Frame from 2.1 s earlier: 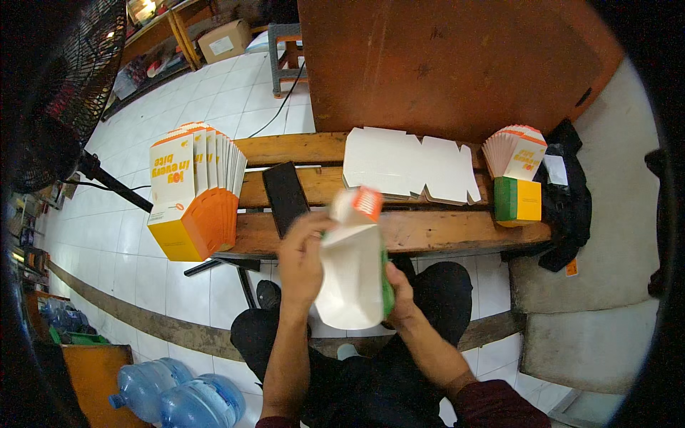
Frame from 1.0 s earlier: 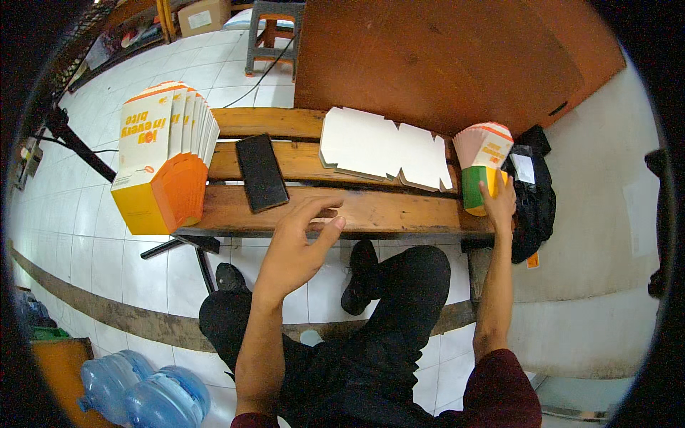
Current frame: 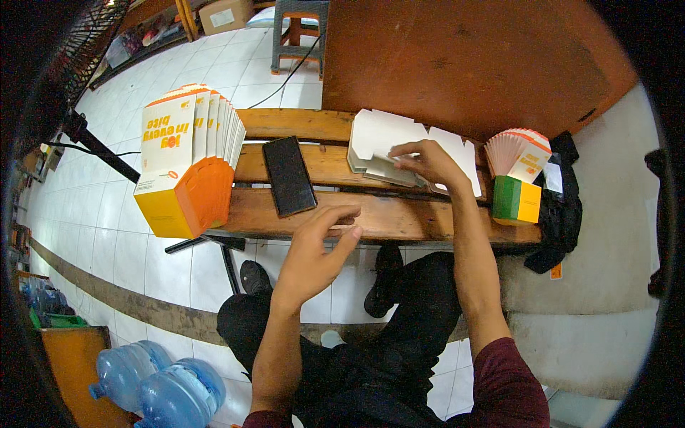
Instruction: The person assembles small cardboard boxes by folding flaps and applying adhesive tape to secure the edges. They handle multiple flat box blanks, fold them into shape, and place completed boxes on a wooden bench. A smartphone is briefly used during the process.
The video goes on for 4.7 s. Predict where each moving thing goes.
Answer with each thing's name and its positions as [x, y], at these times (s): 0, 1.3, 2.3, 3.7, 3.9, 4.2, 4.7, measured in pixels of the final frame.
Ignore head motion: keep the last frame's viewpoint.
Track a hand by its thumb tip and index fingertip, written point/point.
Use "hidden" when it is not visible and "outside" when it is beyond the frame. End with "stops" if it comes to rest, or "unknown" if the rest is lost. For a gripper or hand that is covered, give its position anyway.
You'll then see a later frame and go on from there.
printed cardboard box blank: [407, 137] [413, 140] [370, 198] [343, 217] [337, 254] [359, 265] [362, 233]
left hand: [356, 231]/[355, 212] [356, 231]/[355, 214] [346, 213]/[341, 193] [333, 264]/[300, 217] [382, 296]/[325, 243] [332, 242]/[330, 231] [342, 222]/[341, 209]
right hand: [395, 167]/[394, 156] [404, 155]/[400, 142] [374, 217]/[376, 213] [359, 288]/[363, 249] [392, 283]/[397, 255] [395, 235]/[394, 225] [386, 212]/[390, 210]

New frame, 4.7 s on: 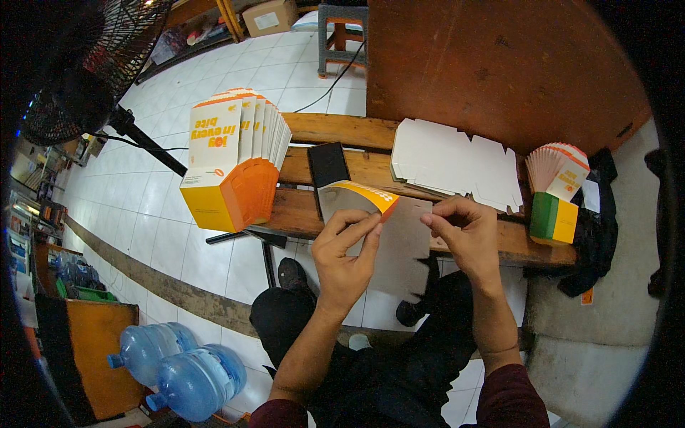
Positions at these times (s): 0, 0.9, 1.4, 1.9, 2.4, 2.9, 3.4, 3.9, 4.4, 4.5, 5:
printed cardboard box blank: [394, 241] [380, 209] [371, 204] [365, 201] [362, 195] [351, 213] [403, 224] [353, 200] [329, 230] [336, 212] [345, 227]
left hand: [378, 229]/[378, 216] [393, 232]/[392, 217] [395, 232]/[393, 218] [393, 236]/[393, 220] [388, 229]/[386, 211] [395, 240]/[387, 224] [334, 215]/[382, 214] [376, 236]/[364, 212] [386, 246]/[379, 233] [384, 238]/[377, 225] [395, 233]/[378, 220]
right hand: [421, 222]/[425, 221] [404, 227]/[408, 230] [404, 225]/[414, 231] [403, 227]/[414, 231] [403, 231]/[405, 222] [415, 211]/[410, 195] [475, 212]/[472, 205] [446, 240]/[437, 219] [436, 230]/[436, 225] [433, 232]/[434, 227] [411, 226]/[415, 225]

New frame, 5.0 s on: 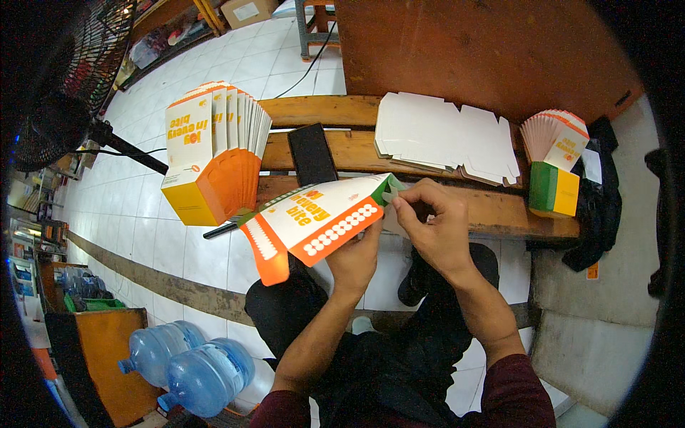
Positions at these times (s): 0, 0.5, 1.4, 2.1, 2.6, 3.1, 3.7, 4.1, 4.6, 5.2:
printed cardboard box blank: [326, 211] [322, 200] [381, 142] [377, 282] [377, 280] [384, 269] [381, 304] [395, 257] [401, 263] [404, 212]
left hand: [380, 213]/[361, 201] [375, 212]/[361, 199] [358, 191]/[349, 168] [367, 269]/[362, 264] [371, 264]/[372, 261] [375, 265]/[378, 263] [382, 262]/[381, 225] [350, 242]/[346, 220] [379, 231]/[366, 204] [359, 203]/[357, 196]
right hand: [395, 204]/[400, 203] [392, 204]/[395, 206] [437, 164]/[431, 140] [407, 273]/[397, 259] [394, 267]/[387, 262] [401, 278]/[398, 275] [400, 282]/[393, 269] [444, 209]/[434, 197] [396, 220]/[400, 206] [402, 218]/[403, 217]

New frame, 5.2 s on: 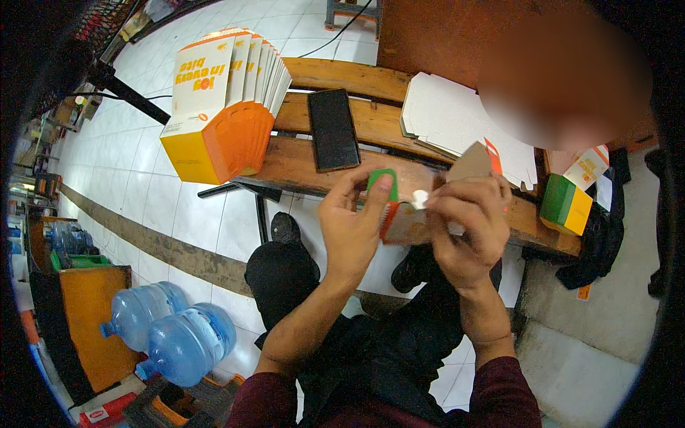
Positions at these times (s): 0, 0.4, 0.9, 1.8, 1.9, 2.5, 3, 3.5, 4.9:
printed cardboard box blank: [433, 198] [465, 178] [434, 167] [417, 170] [416, 170] [405, 163] [401, 172] [429, 214] [384, 186]
left hand: [385, 181]/[381, 173] [390, 182]/[386, 173] [395, 217]/[413, 194] [392, 223]/[401, 212] [392, 224]/[401, 212] [390, 225]/[403, 210] [390, 230]/[401, 218] [402, 264]/[402, 245] [402, 207]/[402, 190]
right hand: [431, 205]/[435, 204] [424, 209]/[424, 211] [421, 220]/[422, 222] [419, 230]/[420, 224] [419, 229]/[420, 224] [416, 222]/[418, 224] [412, 230]/[416, 219] [476, 206]/[464, 192] [419, 211]/[421, 209]

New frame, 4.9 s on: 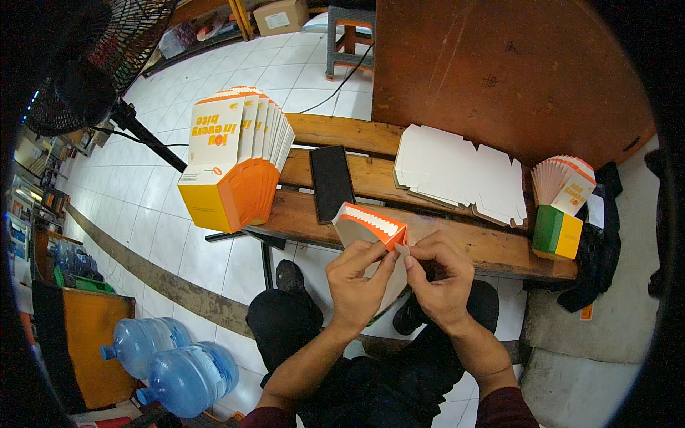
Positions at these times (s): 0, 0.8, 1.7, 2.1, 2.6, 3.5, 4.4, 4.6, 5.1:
printed cardboard box blank: [377, 235] [378, 252] [377, 242] [366, 241] [380, 245] [364, 298] [395, 257] [375, 244] [583, 242]
left hand: [394, 254]/[393, 238] [393, 258]/[394, 247] [394, 257]/[390, 234] [394, 249]/[393, 232] [405, 288]/[404, 234] [323, 222]/[341, 224] [344, 226]/[353, 233] [322, 220]/[321, 208] [395, 261]/[402, 228]
right hand: [408, 256]/[409, 254] [412, 257]/[415, 253] [414, 254]/[416, 247] [402, 260]/[404, 251] [402, 253]/[407, 220] [388, 264]/[389, 276] [421, 230]/[400, 238] [408, 269]/[382, 236] [568, 290]/[576, 264]

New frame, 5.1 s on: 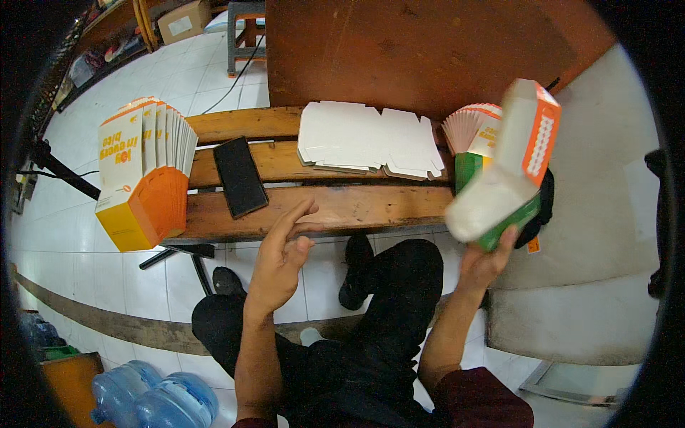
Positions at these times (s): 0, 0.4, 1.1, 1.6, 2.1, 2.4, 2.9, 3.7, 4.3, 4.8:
printed cardboard box blank: [508, 177] [472, 151] [482, 157] stops
printed cardboard box blank: [369, 138] [369, 138] [369, 138] [374, 134] [320, 171] [357, 143] [357, 160] [365, 177] [281, 237] [281, 228]
left hand: [310, 234]/[312, 202] [325, 248]/[324, 221] [320, 248]/[315, 226] [306, 252]/[302, 229] [296, 204]/[275, 170] [305, 189]/[302, 179] [307, 211]/[309, 187] [335, 243]/[326, 221] [286, 253]/[261, 220] [258, 215]/[245, 189]
right hand: [506, 226]/[507, 201] [470, 168]/[487, 149] [445, 160]/[463, 140] [348, 175]/[335, 142] [333, 173]/[339, 163] [346, 176]/[348, 164] [329, 205]/[323, 200] [372, 179]/[366, 161] [319, 330]/[298, 198] [314, 235]/[314, 217]

